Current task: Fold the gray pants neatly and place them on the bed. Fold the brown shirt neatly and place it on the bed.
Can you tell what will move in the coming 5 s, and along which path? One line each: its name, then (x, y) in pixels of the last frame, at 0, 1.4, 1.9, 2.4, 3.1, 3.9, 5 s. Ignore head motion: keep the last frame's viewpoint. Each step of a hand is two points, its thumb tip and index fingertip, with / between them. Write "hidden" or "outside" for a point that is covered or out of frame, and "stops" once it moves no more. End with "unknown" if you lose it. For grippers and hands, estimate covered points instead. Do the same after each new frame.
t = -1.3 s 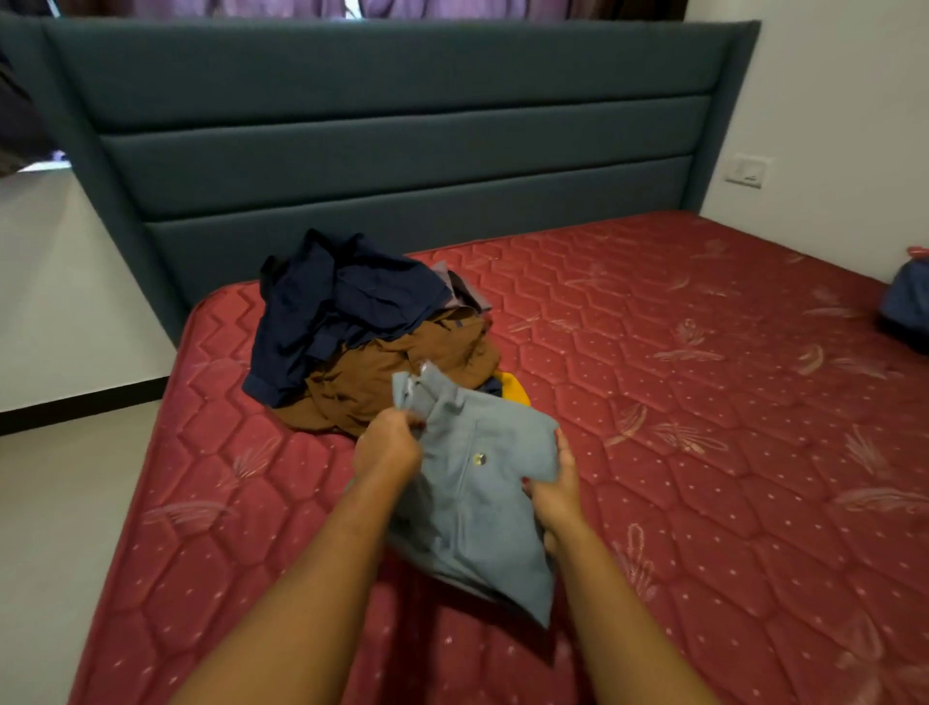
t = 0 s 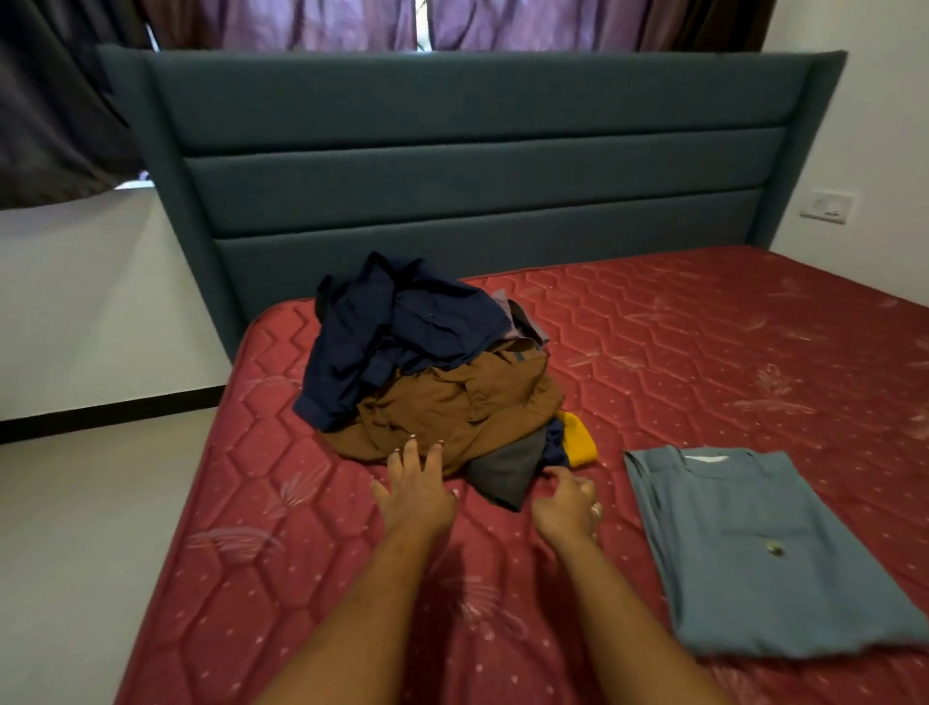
gray pants: (762, 552) (725, 547) outside (880, 666) stops
brown shirt: (450, 407) (450, 407) (450, 407) (450, 407) (450, 407) (448, 404) (433, 458)
left hand: (450, 482)/(431, 434) (701, 597)/(701, 549) (891, 584)/(920, 583) (799, 621)/(816, 558) (452, 482)/(458, 440) (428, 490)/(418, 448) (350, 531)/(358, 521)
right hand: (539, 496)/(543, 465) (786, 557)/(817, 564) outside outside (510, 480)/(513, 426) (488, 439)/(479, 408) (454, 544)/(477, 545)

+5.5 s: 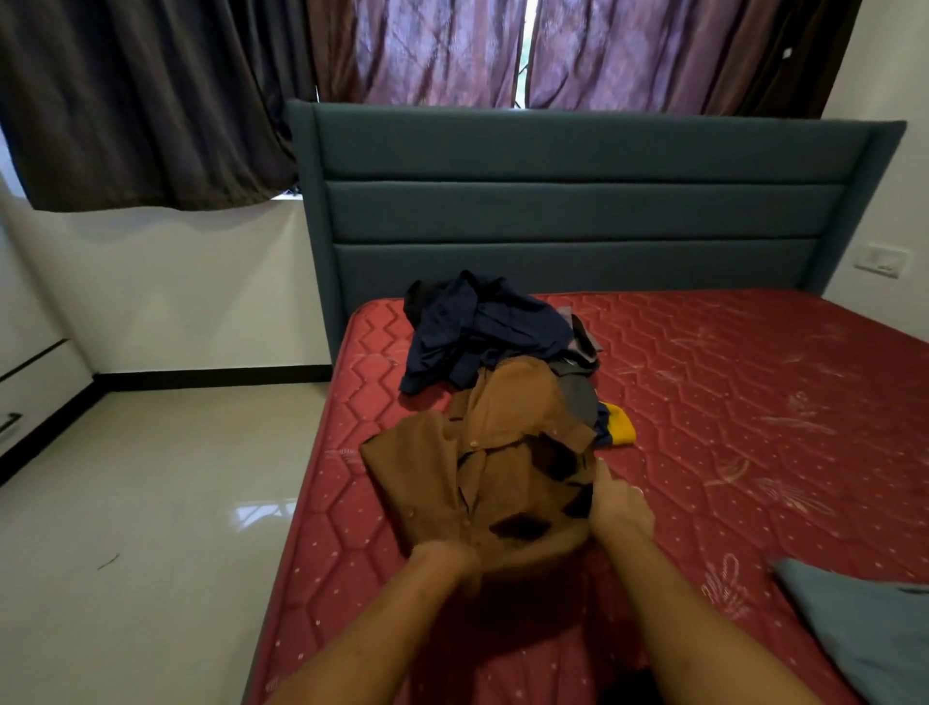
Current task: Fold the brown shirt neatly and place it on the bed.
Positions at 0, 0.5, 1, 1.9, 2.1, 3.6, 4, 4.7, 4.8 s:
brown shirt: (486, 472) (486, 511) (514, 526) (534, 543) (538, 535) (483, 479) (482, 550) (487, 561) (492, 557)
left hand: (459, 595)/(458, 588) (456, 536)/(425, 525) (485, 501)/(486, 493) (563, 482)/(572, 457) (564, 500)/(573, 468) (529, 295)/(521, 311) (492, 450)/(492, 456) (502, 453)/(497, 457) (503, 450)/(498, 455)
right hand: (605, 498)/(607, 464) (503, 512)/(510, 498) (595, 519)/(625, 480) (668, 529)/(699, 527) (660, 497)/(648, 478) (546, 319)/(540, 294) (498, 447)/(511, 423) (515, 462)/(527, 432) (515, 465)/(522, 430)

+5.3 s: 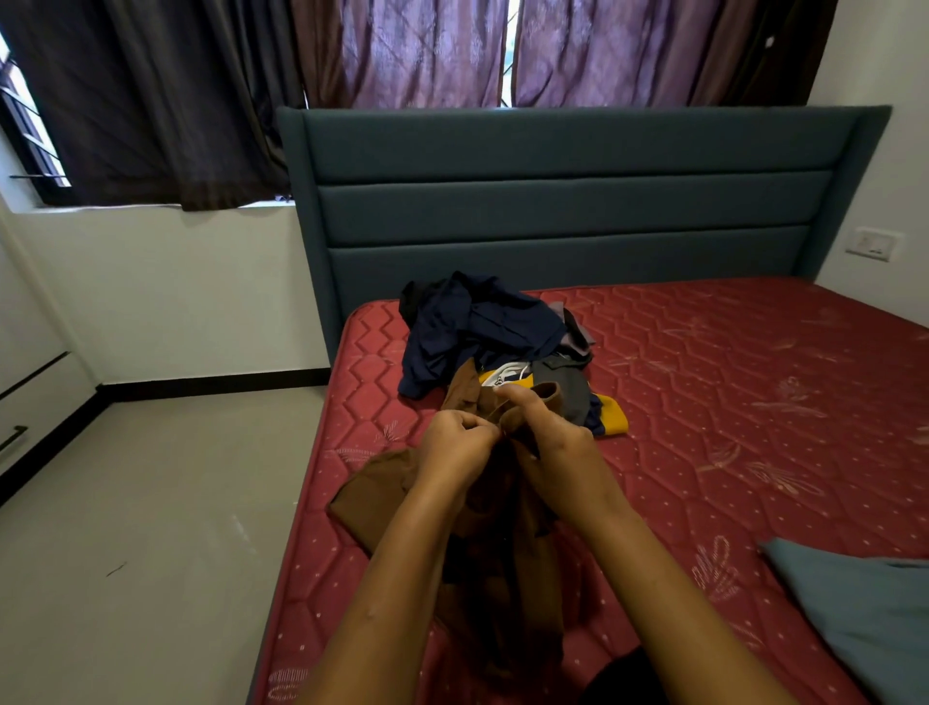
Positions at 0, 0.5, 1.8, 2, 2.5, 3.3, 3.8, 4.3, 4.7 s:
brown shirt: (491, 531) (500, 533) (503, 532) (502, 536) (496, 508) (506, 545) (498, 558) (505, 574) (518, 572)
left hand: (500, 426)/(508, 437) (505, 420)/(539, 356) (519, 408)/(525, 404) (520, 414)/(531, 404) (523, 324)/(517, 348) (502, 451)/(506, 495) (515, 493)/(534, 493) (519, 471)/(511, 463) (516, 470)/(520, 459)
right hand: (511, 439)/(498, 382) (530, 418)/(519, 368) (530, 412)/(553, 365) (530, 414)/(552, 371) (494, 435)/(533, 430) (538, 420)/(518, 415) (487, 463)/(508, 432) (543, 440)/(543, 444) (534, 468)/(541, 454)

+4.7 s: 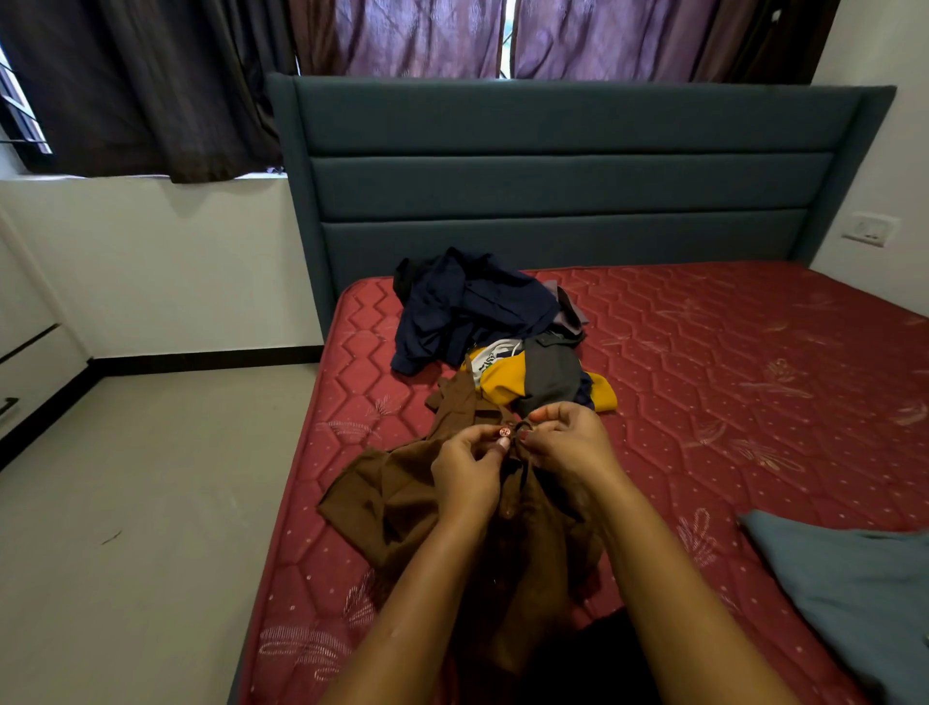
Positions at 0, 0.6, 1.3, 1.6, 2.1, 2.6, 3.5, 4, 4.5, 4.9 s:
brown shirt: (501, 535) (505, 538) (503, 524) (501, 528) (503, 527) (502, 526) (498, 514) (490, 504) (476, 542) (480, 551)
left hand: (502, 437)/(506, 428) (510, 432)/(515, 427) (516, 433)/(525, 410) (522, 432)/(522, 423) (521, 431)/(524, 420) (515, 416)/(517, 417) (514, 383)/(518, 382) (520, 366)/(529, 357) (499, 498)/(477, 501) (500, 489)/(485, 479)
right hand: (520, 436)/(527, 422) (519, 434)/(515, 407) (529, 430)/(524, 402) (526, 426)/(526, 420) (532, 423)/(532, 416) (520, 413)/(518, 413) (534, 393)/(530, 380) (510, 406)/(534, 416) (504, 483)/(509, 474) (503, 517)/(508, 476)

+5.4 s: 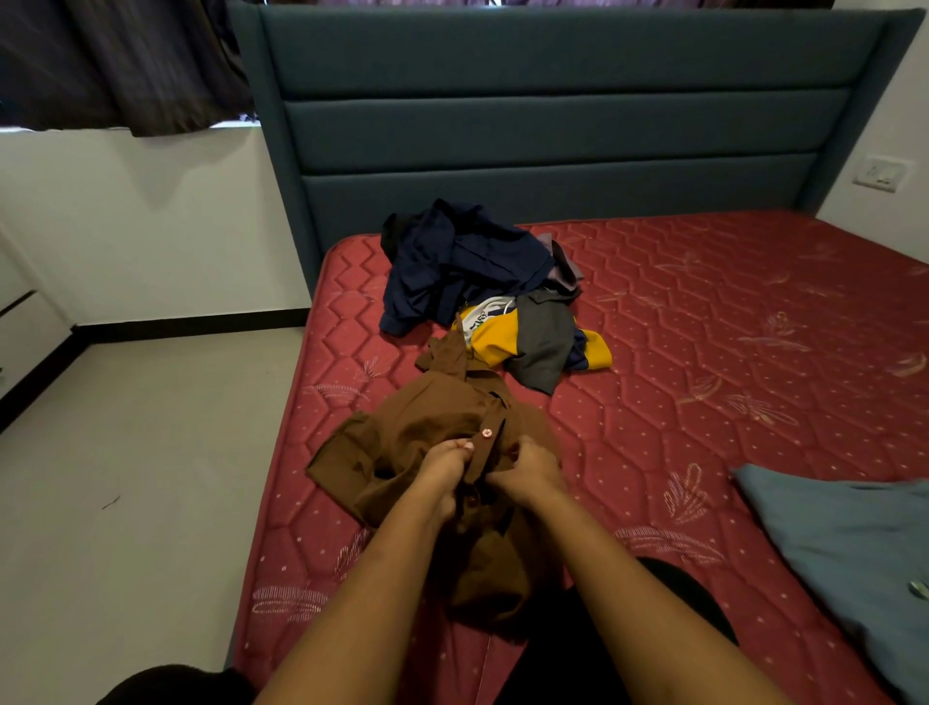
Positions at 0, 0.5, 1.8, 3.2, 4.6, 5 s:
brown shirt: (464, 494) (467, 492) (476, 491) (483, 468) (488, 449) (478, 465)
left hand: (469, 448)/(485, 447) (496, 427)/(496, 429) (490, 411)/(507, 414) (510, 376)/(513, 367) (498, 343)/(507, 338) (513, 428)/(491, 416)
right hand: (480, 472)/(508, 454) (517, 425)/(514, 432) (509, 409)/(508, 406) (523, 369)/(522, 361) (541, 409)/(547, 394) (535, 416)/(533, 420)

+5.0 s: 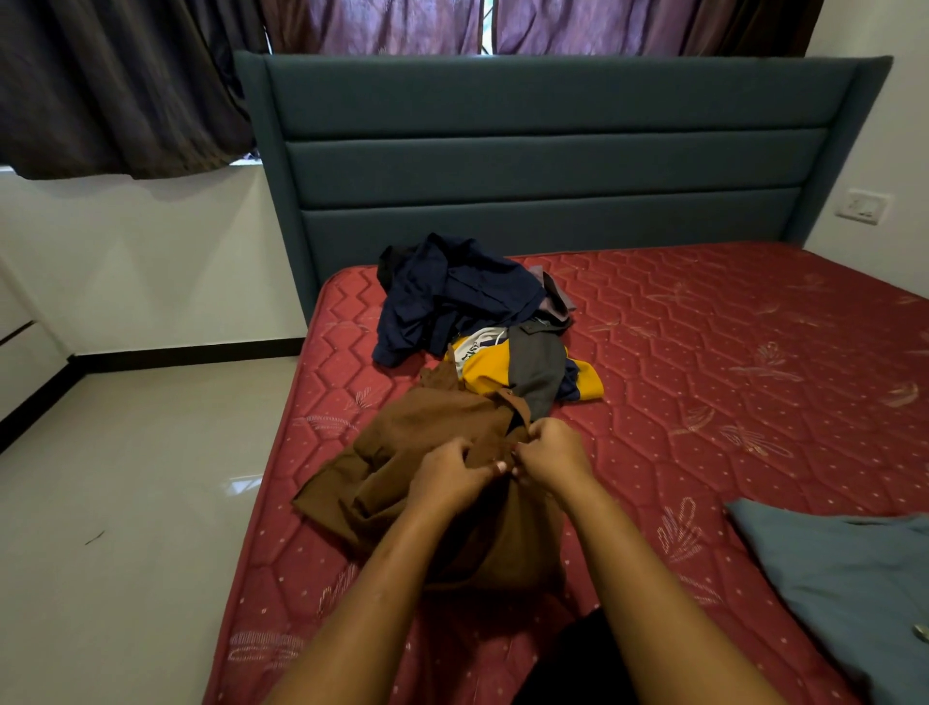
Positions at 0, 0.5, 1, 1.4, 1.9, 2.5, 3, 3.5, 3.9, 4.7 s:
left hand: (500, 462)/(478, 450) (489, 441)/(480, 452) (492, 437)/(476, 430) (483, 440)/(478, 437) (483, 436)/(482, 424) (489, 438)/(490, 403) (489, 440)/(504, 417) (496, 430)/(499, 413) (483, 415)/(492, 406) (493, 412)/(491, 418)
right hand: (522, 450)/(520, 455) (511, 447)/(504, 447) (494, 451)/(512, 439) (489, 448)/(496, 442) (488, 448)/(506, 431) (497, 447)/(502, 434) (510, 445)/(493, 419) (521, 434)/(507, 424) (513, 421)/(498, 407) (488, 409)/(476, 413)

